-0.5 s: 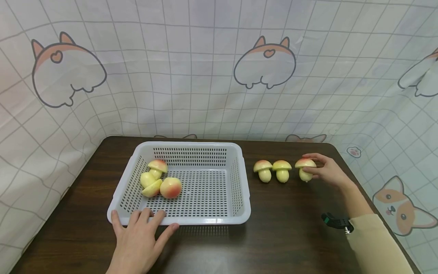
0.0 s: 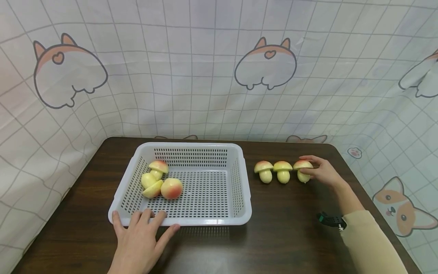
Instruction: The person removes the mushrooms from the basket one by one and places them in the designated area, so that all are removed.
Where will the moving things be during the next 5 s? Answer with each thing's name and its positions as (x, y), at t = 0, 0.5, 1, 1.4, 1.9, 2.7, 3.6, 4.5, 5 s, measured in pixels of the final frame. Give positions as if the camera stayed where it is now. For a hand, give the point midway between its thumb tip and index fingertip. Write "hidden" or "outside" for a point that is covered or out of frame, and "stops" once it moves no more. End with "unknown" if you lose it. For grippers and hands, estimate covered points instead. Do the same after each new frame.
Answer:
right hand: (295, 163) (294, 162) (295, 163) (299, 163) (296, 163) (297, 164) (301, 145) (251, 121) (220, 123)

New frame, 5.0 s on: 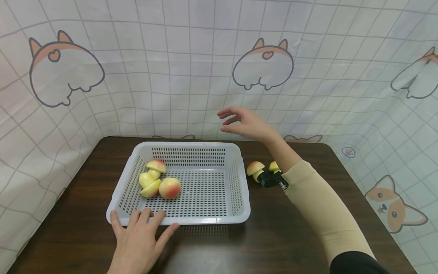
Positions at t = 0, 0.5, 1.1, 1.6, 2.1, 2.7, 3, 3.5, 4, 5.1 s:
yellow toy mushroom with reddish cap: (170, 188) (170, 188) (170, 188) (170, 187) (172, 186) (176, 184) (178, 182) (179, 180) (182, 178) (186, 167)
right hand: (219, 123) (190, 137) (172, 166) (167, 178) (171, 181) (172, 180) (174, 175) (177, 173) (176, 175) (181, 162)

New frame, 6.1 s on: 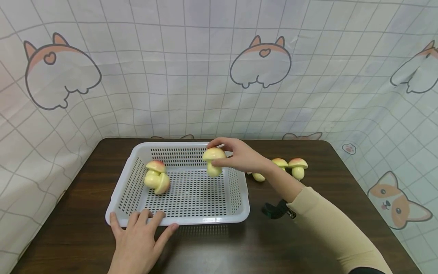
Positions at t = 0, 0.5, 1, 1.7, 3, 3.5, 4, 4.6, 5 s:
yellow toy mushroom with reddish cap: (214, 161) (234, 161) (249, 165) (265, 175) (268, 191) stops
right hand: (210, 156) (229, 156) (245, 160) (261, 169) (264, 183) (263, 183) (265, 182) (264, 182) (268, 178)

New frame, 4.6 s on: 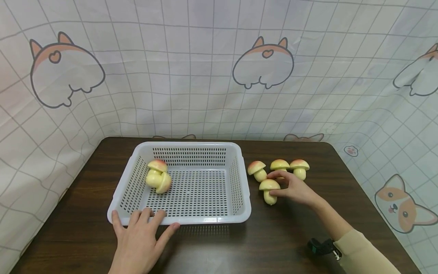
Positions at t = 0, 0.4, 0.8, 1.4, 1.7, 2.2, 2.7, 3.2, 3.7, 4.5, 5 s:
yellow toy mushroom with reddish cap: (159, 181) (159, 181) (159, 181) (159, 181) (159, 181) (159, 181) (159, 181) (159, 181) (160, 181) (161, 187) (165, 195)
right hand: (266, 183) (269, 178) (271, 165) (248, 144) (232, 138) (207, 135) (186, 148) (169, 159) (164, 172) (164, 180) (163, 186)

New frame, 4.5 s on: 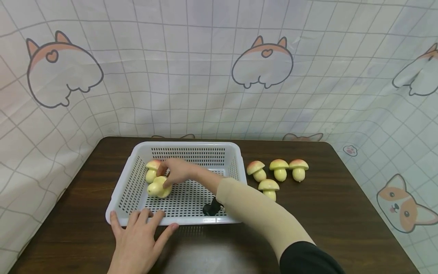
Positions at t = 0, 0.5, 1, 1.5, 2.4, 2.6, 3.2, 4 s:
yellow toy mushroom with reddish cap: (159, 187) (163, 195) (162, 198) (163, 195) (166, 178) (170, 172) (186, 164) (211, 159)
right hand: (163, 180) (161, 186) (163, 192) (161, 190) (163, 172) (167, 168) (184, 159) (208, 153)

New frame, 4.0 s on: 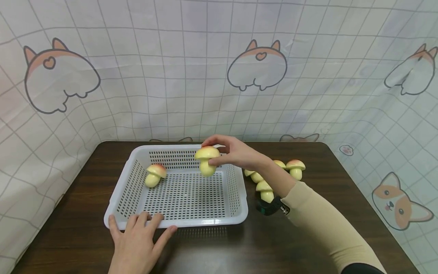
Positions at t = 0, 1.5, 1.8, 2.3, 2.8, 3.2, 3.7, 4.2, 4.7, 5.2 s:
yellow toy mushroom with reddish cap: (207, 160) (254, 164) (262, 168) (273, 174) (282, 177) (287, 181) (288, 188) stops
right hand: (205, 155) (252, 159) (260, 162) (270, 168) (279, 170) (283, 175) (283, 180) (282, 183) (283, 182) (286, 180)

